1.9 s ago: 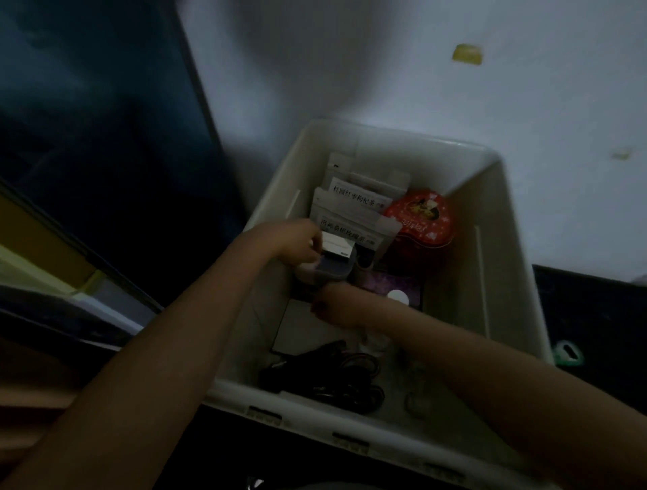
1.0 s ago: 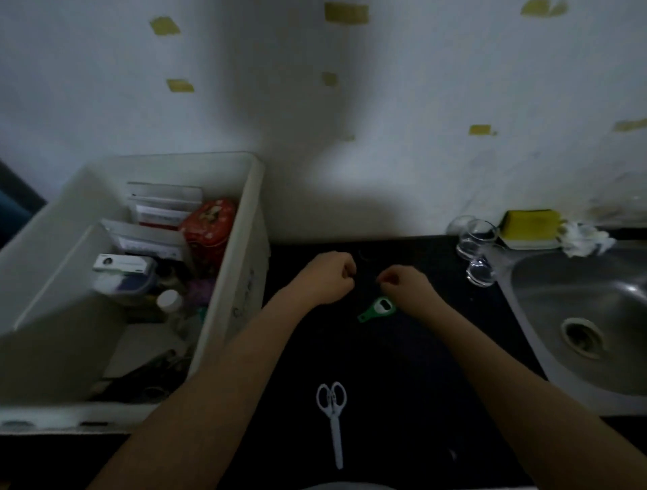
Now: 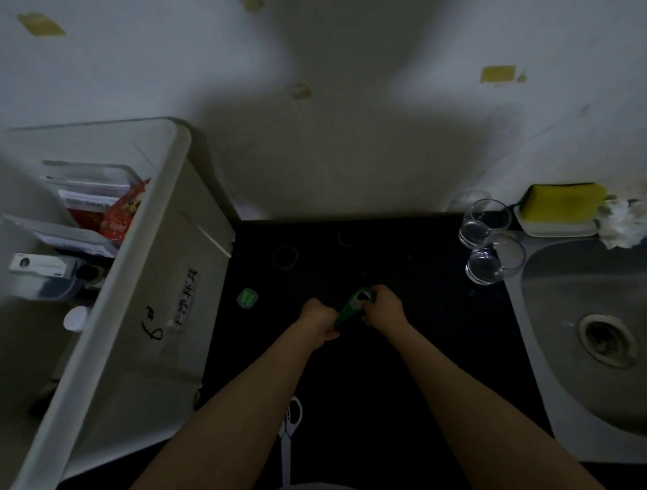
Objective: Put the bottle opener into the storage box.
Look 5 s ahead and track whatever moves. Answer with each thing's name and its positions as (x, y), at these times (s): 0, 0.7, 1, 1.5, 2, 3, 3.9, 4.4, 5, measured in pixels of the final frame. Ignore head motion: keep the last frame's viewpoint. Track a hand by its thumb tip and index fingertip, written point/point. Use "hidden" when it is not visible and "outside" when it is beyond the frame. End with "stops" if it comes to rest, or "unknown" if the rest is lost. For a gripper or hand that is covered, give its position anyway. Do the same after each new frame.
green bottle opener: (354, 306) (289, 219) (195, 179) (83, 201) (32, 271) (48, 271) (45, 274) (40, 278) (40, 278)
small white carton: (42, 265) (42, 265) (42, 265) (42, 265) (40, 256) (34, 237) (49, 259) (42, 260) (33, 264)
left hand: (338, 315)/(333, 307) (270, 243)/(273, 254) (175, 212)/(179, 215) (37, 240)/(51, 233) outside/(4, 256) outside outside/(19, 263) (2, 273)/(15, 254) (107, 248)/(118, 217)
right hand: (365, 299)/(369, 291) (291, 223)/(286, 217) (190, 185)/(185, 190) (64, 213)/(84, 213) (32, 267)/(44, 261) (51, 257)/(57, 254) (43, 243)/(53, 237) (21, 228)/(32, 214) (169, 198)/(173, 191)

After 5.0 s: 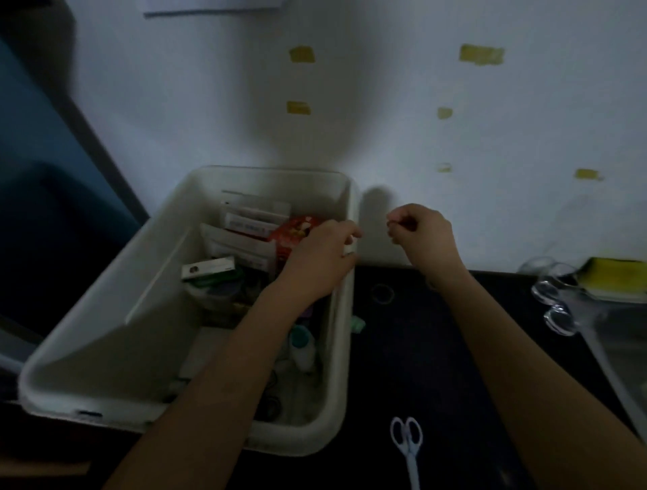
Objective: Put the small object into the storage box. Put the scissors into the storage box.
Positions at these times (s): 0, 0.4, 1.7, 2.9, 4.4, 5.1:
small green square object: (357, 324) hidden hidden (381, 244) (272, 300) (272, 300)
white scissors: (409, 452) (409, 452) (412, 443) (413, 393) stops
left hand: (357, 251)/(361, 232) (397, 317)/(395, 306) (378, 345)/(376, 333) (397, 242)/(383, 216) (243, 286)/(248, 273) (273, 250)/(286, 235)
right hand: (393, 224)/(389, 221) (422, 332)/(416, 324) (403, 397)/(398, 401) (391, 242)/(384, 243) (278, 282)/(285, 282) (304, 212)/(301, 203)

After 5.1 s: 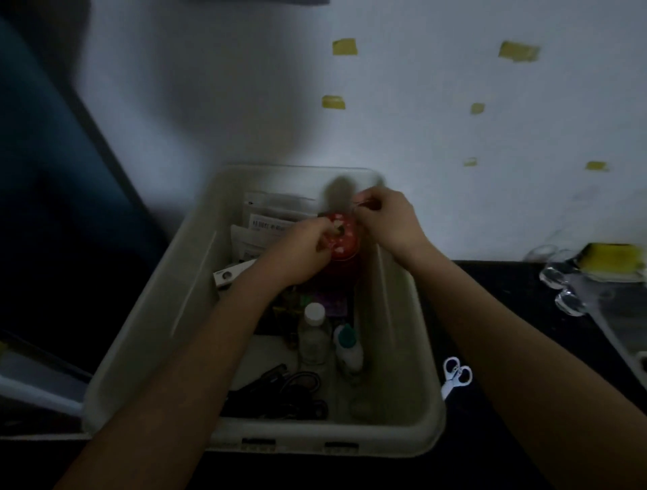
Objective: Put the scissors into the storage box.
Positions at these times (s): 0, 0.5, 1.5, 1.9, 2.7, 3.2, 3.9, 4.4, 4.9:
white scissors: (451, 381) (451, 381) (461, 389) (477, 350) (396, 204) (254, 310) (285, 395) stops
left hand: (330, 249)/(339, 232) (510, 291)/(508, 274) (455, 394)/(453, 396) (470, 352)/(465, 352) (360, 227)/(362, 228) (239, 324)/(240, 322) (234, 379)/(242, 372) (262, 344)/(270, 332) (362, 244)/(364, 229)
right hand: (357, 208)/(351, 199) (474, 302)/(466, 296) (475, 388)/(460, 365) (491, 358)/(484, 337) (420, 188)/(427, 170) (260, 304)/(263, 304) (288, 401)/(281, 388) (284, 350)/(285, 349) (397, 233)/(392, 234)

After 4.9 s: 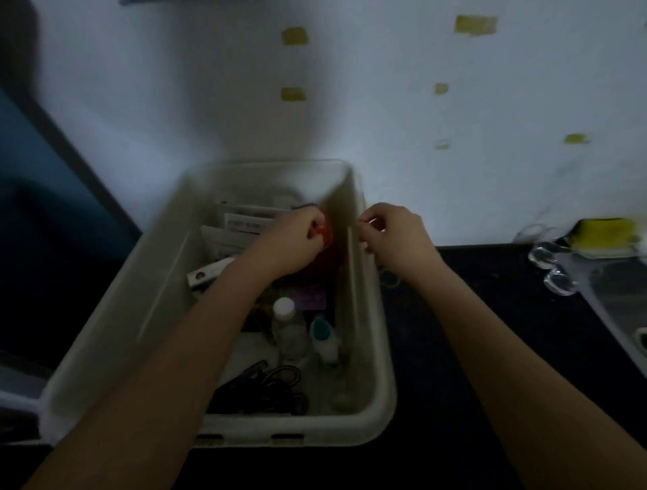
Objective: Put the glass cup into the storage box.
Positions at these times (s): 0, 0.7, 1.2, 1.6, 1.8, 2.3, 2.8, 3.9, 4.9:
clear glass cup: (549, 252) (549, 252) (549, 252) (553, 250) (550, 251) (545, 251) (514, 248) (305, 200) (205, 308)
clear glass cup: (567, 277) (567, 277) (578, 274) (559, 278) (558, 279) (558, 277) (550, 258) (351, 196) (237, 285)
left hand: (323, 234)/(327, 220) (574, 252)/(572, 247) (565, 257)/(563, 228) (550, 246)/(571, 225) (547, 251)/(567, 230) (556, 255)/(560, 230) (538, 259)/(523, 223) (326, 222)/(299, 158) (210, 316)/(193, 269)
right hand: (357, 221)/(354, 222) (632, 251)/(618, 254) (589, 275)/(607, 251) (566, 285)/(576, 260) (564, 284)/(574, 260) (562, 283)/(574, 259) (555, 263)/(569, 237) (345, 214)/(367, 150) (208, 300)/(227, 252)

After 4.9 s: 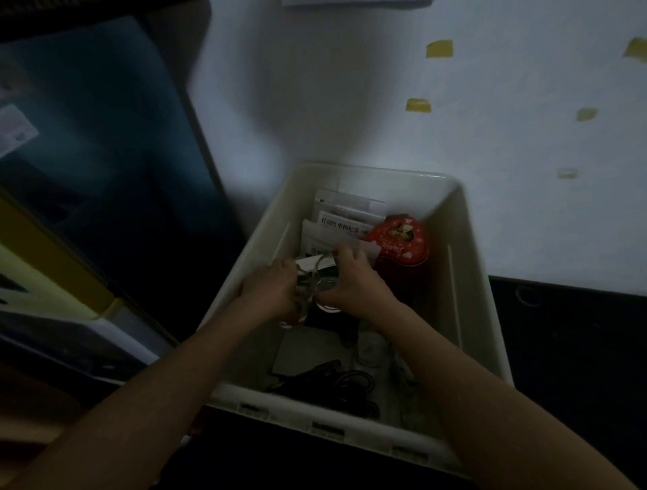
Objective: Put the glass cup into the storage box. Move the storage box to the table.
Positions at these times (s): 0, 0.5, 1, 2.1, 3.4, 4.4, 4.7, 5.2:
clear glass cup: (294, 300) (294, 320) (291, 336) (289, 346) (293, 354) (294, 341) stops
clear glass cup: (329, 284) (326, 311) (328, 330) (325, 340) (326, 346) (334, 337) stops
left hand: (303, 309)/(292, 262) (305, 329)/(295, 288) (292, 333)/(295, 296) (292, 332)/(297, 299) (301, 339)/(301, 310) (318, 256)/(317, 246) (307, 247)/(308, 238) (294, 253)/(264, 212)
right hand: (311, 295)/(329, 252) (308, 320)/(317, 271) (317, 336)/(325, 298) (327, 332)/(324, 306) (326, 337)/(331, 301) (375, 269)/(381, 277) (408, 259)/(416, 262) (444, 261)/(465, 250)

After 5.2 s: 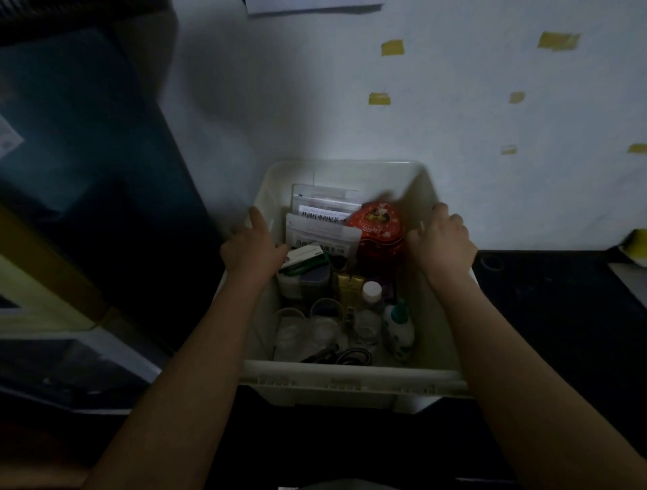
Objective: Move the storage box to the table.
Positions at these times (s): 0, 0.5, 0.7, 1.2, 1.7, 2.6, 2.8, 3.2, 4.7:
green bottle opener: (306, 266) (306, 266) (306, 266) (330, 286) (362, 313) (403, 399) (418, 436) outside outside
white scissors: (342, 357) (342, 357) (342, 357) (371, 369) (407, 388) (447, 479) outside outside outside
clear glass cup: (288, 329) (288, 329) (288, 329) (309, 353) (338, 382) (365, 461) (368, 489) outside outside
clear glass cup: (326, 321) (326, 321) (326, 321) (343, 336) (369, 355) (399, 422) (407, 451) (414, 484) outside
white plastic storage box: (344, 283) (352, 287) (356, 289) (386, 299) (440, 317) (512, 430) (540, 487) outside outside
small white carton: (301, 255) (301, 255) (301, 255) (329, 278) (367, 307) (413, 408) (431, 452) outside outside
left hand: (284, 243)/(250, 207) (280, 250)/(250, 212) (282, 253)/(251, 215) (296, 266)/(263, 244) (322, 296)/(285, 278) (333, 400)/(313, 376) (335, 429)/(330, 397) (334, 479)/(328, 436) unknown
right hand: (420, 231)/(436, 220) (427, 233)/(441, 219) (431, 234)/(444, 218) (446, 228)/(460, 216) (476, 229)/(485, 214) (566, 310)/(556, 285) (598, 348)/(587, 329) outside/(640, 376) outside

